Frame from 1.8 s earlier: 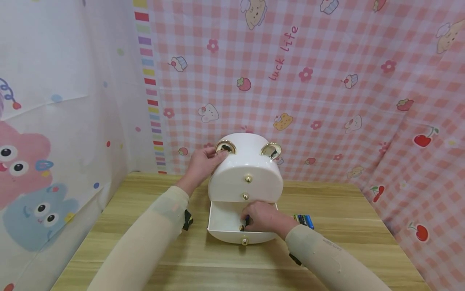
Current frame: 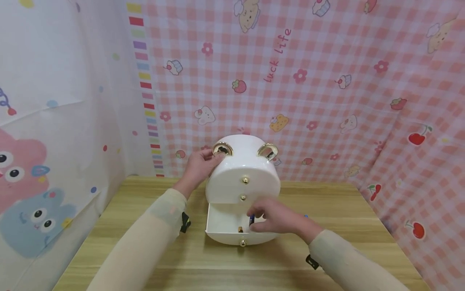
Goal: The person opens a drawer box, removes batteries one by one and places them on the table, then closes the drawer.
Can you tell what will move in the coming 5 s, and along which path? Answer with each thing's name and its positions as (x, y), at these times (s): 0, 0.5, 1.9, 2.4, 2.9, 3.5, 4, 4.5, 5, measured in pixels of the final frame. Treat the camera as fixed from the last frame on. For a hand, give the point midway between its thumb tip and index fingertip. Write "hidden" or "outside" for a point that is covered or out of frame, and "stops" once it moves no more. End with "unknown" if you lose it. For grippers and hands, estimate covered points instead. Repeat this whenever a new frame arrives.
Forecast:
blue and black battery: (251, 220) (282, 210) (316, 213) (313, 219) stops
right hand: (248, 220) (276, 205) (307, 208) (306, 214) (305, 215) (304, 216) (304, 216) (304, 216) (302, 205)

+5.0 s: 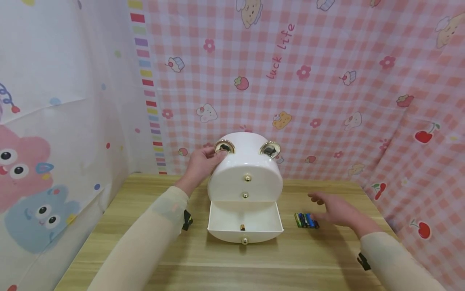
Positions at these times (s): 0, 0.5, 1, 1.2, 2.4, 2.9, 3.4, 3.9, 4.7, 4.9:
black and gold battery: (243, 228) (243, 228) (243, 228) (243, 228) (242, 226) (239, 227) (236, 227) (237, 227) (233, 221) (234, 216)
right hand: (304, 204) (295, 199) (272, 208) (263, 212) (239, 225) (237, 227) (235, 226) (235, 224) (231, 221) (230, 218)

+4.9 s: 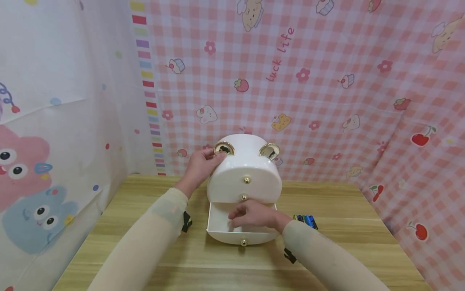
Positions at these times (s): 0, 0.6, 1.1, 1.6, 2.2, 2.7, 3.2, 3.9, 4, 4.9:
black and gold battery: (233, 217) (242, 216) (280, 206) (321, 195) (333, 217) (324, 220) (321, 223) stops
right hand: (229, 220) (240, 212) (277, 201) (315, 188) (322, 209) (313, 214) (312, 216) stops

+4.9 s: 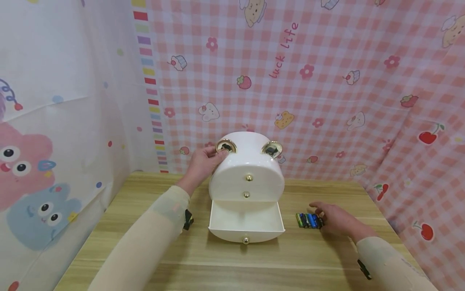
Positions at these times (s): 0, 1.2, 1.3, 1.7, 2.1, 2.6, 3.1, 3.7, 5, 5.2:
right hand: (311, 215) (311, 216) (311, 216) (311, 216) (311, 216) (313, 213) (296, 220) (280, 234) (247, 240) (243, 240)

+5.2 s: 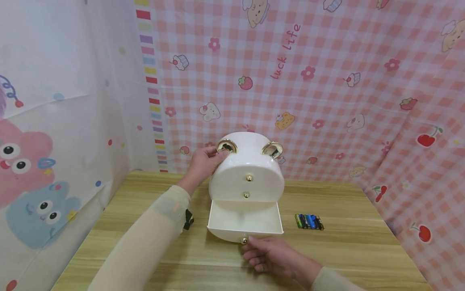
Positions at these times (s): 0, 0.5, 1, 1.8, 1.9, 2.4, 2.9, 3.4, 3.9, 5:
white drawer with gold knob: (245, 222) (245, 223) (246, 223) (246, 221) (246, 221) (246, 219) (246, 218) (246, 215) (246, 213) (245, 210)
right hand: (243, 240) (240, 239) (240, 238) (241, 236) (241, 236) (242, 233) (241, 230) (241, 227) (241, 222) (241, 216)

